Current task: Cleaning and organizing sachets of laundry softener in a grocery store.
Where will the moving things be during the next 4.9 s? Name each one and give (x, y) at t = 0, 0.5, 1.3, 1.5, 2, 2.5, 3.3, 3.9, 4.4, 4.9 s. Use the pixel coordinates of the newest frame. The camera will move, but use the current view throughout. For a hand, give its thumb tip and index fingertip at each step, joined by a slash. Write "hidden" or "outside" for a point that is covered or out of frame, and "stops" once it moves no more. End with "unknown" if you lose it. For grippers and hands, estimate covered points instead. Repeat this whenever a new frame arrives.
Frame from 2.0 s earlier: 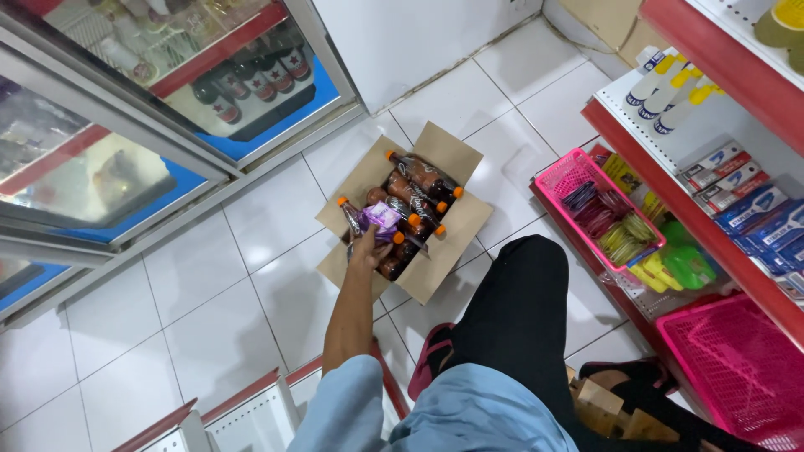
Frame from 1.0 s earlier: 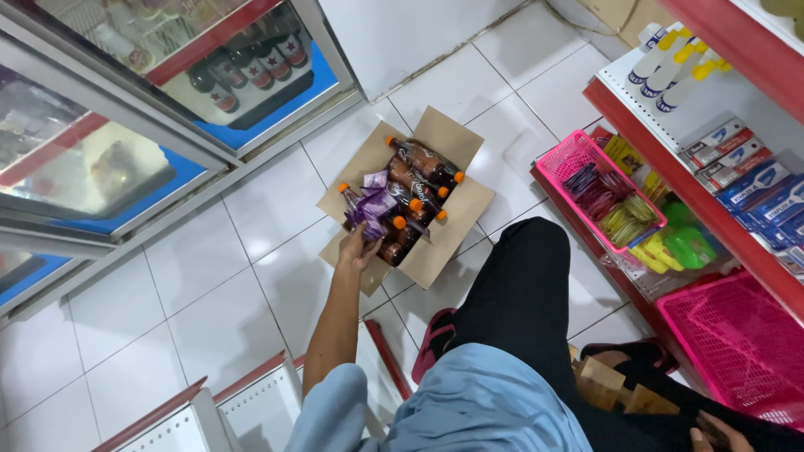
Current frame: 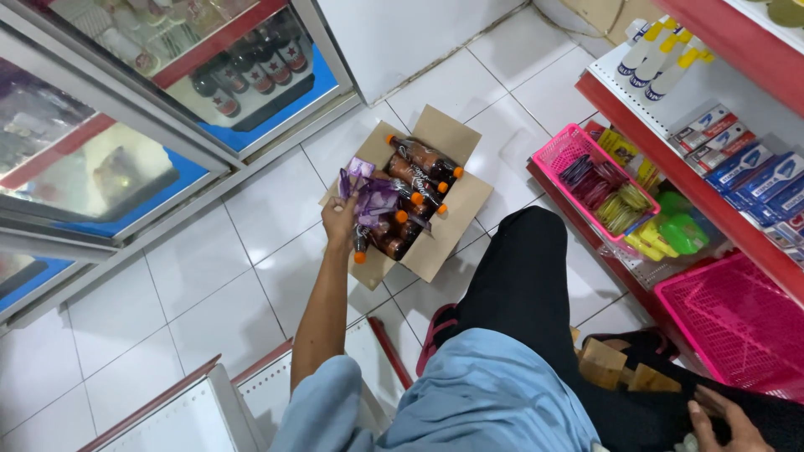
strip of purple Kispray sachets: (364, 196) (389, 141) (660, 345) (671, 354) (694, 340) (781, 384) outside (770, 302) (708, 278) (750, 310)
green checkered cloth: (687, 444) (687, 444) (687, 444) (687, 444) (687, 444) (687, 444) (687, 444) (687, 444) outside (718, 373)
left hand: (357, 194)/(347, 208) (378, 149)/(366, 161) (654, 329)/(697, 331) (672, 375)/(703, 361) (659, 369)/(643, 341) (642, 336)/(636, 318) (609, 261)/(609, 277) (731, 316)/(757, 294) (693, 257)/(738, 291) (683, 369)/(704, 348)
right hand: (696, 405)/(710, 391) (695, 406)/(710, 395) (704, 344)/(747, 341) (706, 352)/(728, 361) (716, 372)/(781, 343) outside outside (755, 320)/outside outside/(654, 448) (643, 398)/(690, 365)

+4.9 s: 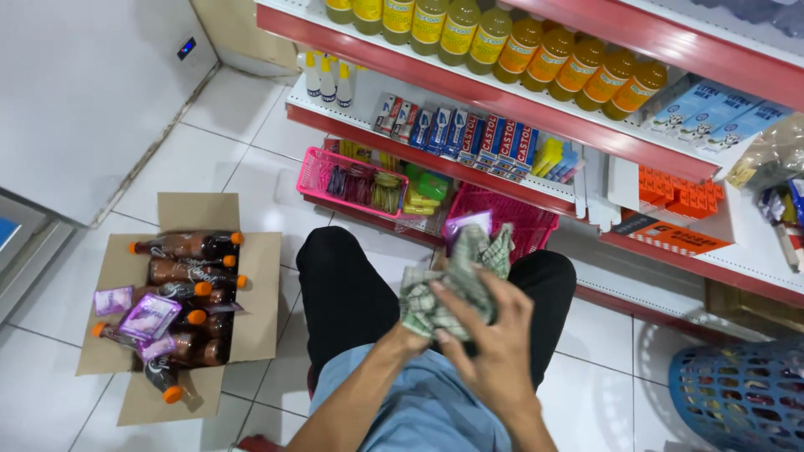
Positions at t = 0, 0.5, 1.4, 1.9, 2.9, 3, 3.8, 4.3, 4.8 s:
strip of purple Kispray sachets: (466, 226) (467, 295) (453, 270) (453, 252) (457, 258) (455, 260) (440, 238) (445, 242) (431, 253)
green checkered cloth: (452, 286) (517, 232) (520, 277) (482, 268) (467, 323) (468, 324) (449, 293) (467, 270) (472, 360)
left hand: (460, 292)/(466, 267) (452, 288)/(477, 270) (435, 275)/(458, 250) (451, 290)/(467, 258) (426, 238)/(460, 234) (445, 256)/(467, 247) (419, 248)/(461, 244) (425, 260)/(461, 255) (399, 230)/(436, 210)
right hand: (442, 334)/(439, 292) (512, 234)/(532, 214) (519, 289)/(549, 264) (470, 288)/(478, 257) (475, 310)/(471, 292) (473, 309)/(475, 286) (450, 328)/(436, 292) (457, 304)/(452, 260) (465, 359)/(483, 283)

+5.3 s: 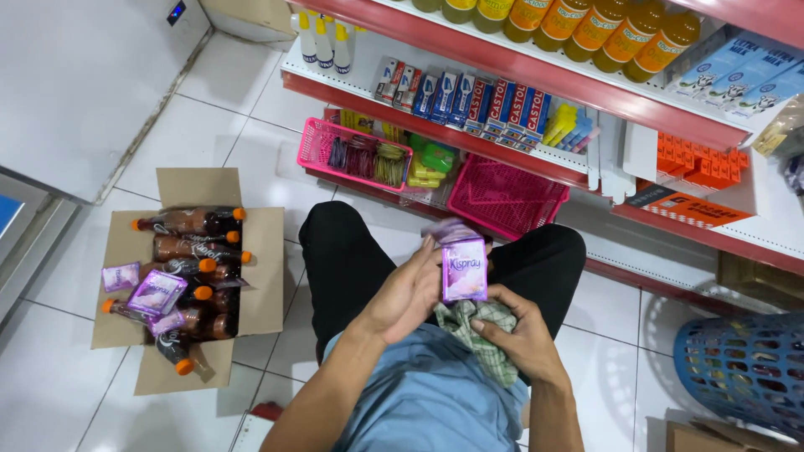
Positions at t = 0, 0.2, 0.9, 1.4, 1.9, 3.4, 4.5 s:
strip of purple Kispray sachets: (462, 264) (451, 255) (455, 255) (453, 244) (451, 255) (452, 253) (447, 266)
green checkered cloth: (477, 334) (486, 320) (476, 287) (459, 284) (474, 343) (474, 285) (488, 356)
left hand: (428, 235)/(481, 250) (408, 229)/(466, 230) (419, 243)/(470, 238) (423, 242)/(470, 240) (400, 214)/(462, 212) (418, 256)/(460, 253) (449, 286)/(460, 225)
right hand: (473, 325)/(470, 301) (481, 313)/(490, 273) (467, 303)/(468, 268) (460, 323)/(452, 281) (473, 349)/(474, 295) (463, 308)/(460, 272) (517, 337)/(495, 288)

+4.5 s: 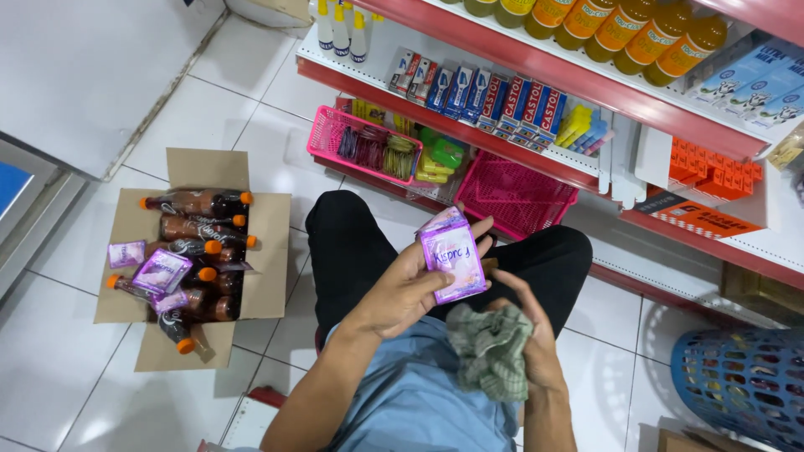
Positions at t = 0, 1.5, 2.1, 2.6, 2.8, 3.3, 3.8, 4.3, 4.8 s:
strip of purple Kispray sachets: (452, 257) (451, 262) (431, 242) (444, 244) (442, 237) (443, 232) (446, 251) (445, 239) (445, 244)
green checkered cloth: (490, 349) (469, 274) (457, 339) (474, 319) (507, 292) (454, 290) (462, 320) (479, 296) (469, 289)
left hand: (454, 277)/(467, 216) (411, 242)/(465, 247) (351, 201)/(434, 194) (381, 223)/(453, 217) (380, 223)/(450, 206) (402, 246)/(457, 231) (394, 236)/(465, 233) (393, 229)/(465, 224) (399, 241)/(463, 232)
right hand: (520, 331)/(499, 282) (463, 292)/(464, 262) (453, 329)/(472, 270) (472, 305)/(483, 269) (513, 284)/(533, 261) (464, 296)/(465, 268) (471, 336)/(458, 305) (477, 291)/(492, 267) (467, 290)/(472, 264)

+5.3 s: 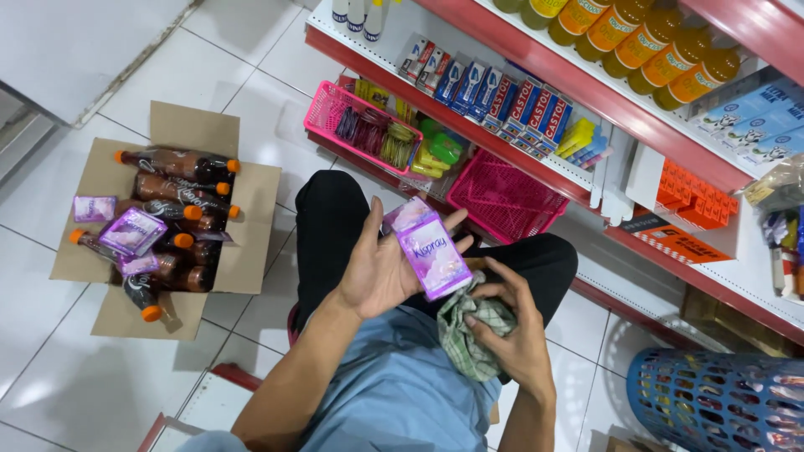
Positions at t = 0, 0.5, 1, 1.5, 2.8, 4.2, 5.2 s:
strip of purple Kispray sachets: (428, 249) (441, 251) (432, 249) (425, 240) (452, 260) (460, 248) (446, 277)
green checkered cloth: (474, 331) (460, 327) (471, 299) (455, 280) (463, 325) (503, 287) (496, 266)
left hand: (369, 200)/(447, 203) (462, 274)/(462, 213) (433, 239)/(437, 202) (422, 227)/(432, 197) (405, 215)/(433, 184) (451, 253)/(481, 243) (455, 272)/(485, 275)
right hand: (465, 321)/(484, 264) (463, 303)/(481, 262) (473, 298)/(481, 273) (440, 314)/(441, 279) (474, 300)/(508, 252) (509, 293)/(538, 263) (485, 264)/(512, 243)

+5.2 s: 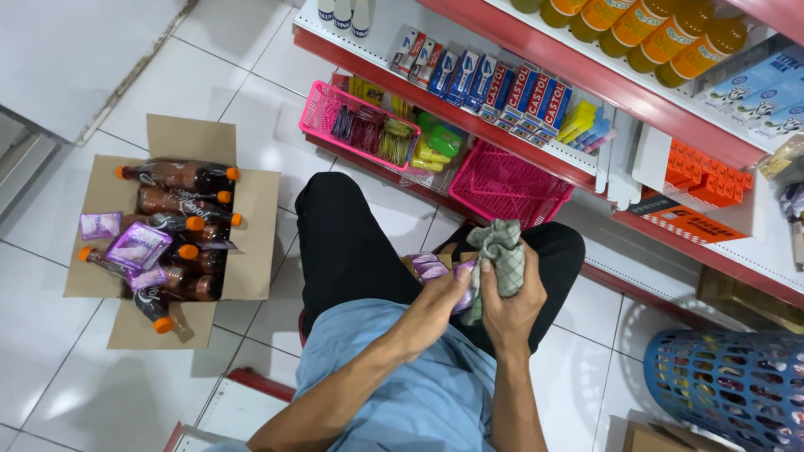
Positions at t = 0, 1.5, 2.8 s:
strip of purple Kispray sachets: (446, 274) (463, 250) hidden
green checkered cloth: (495, 261) (469, 309) (455, 268)
left hand: (454, 269)/(486, 269) (433, 215)/(478, 194) (421, 247)/(455, 246)
right hand: (484, 259)/(510, 236) (461, 302)/(486, 277) (440, 291)/(464, 245)

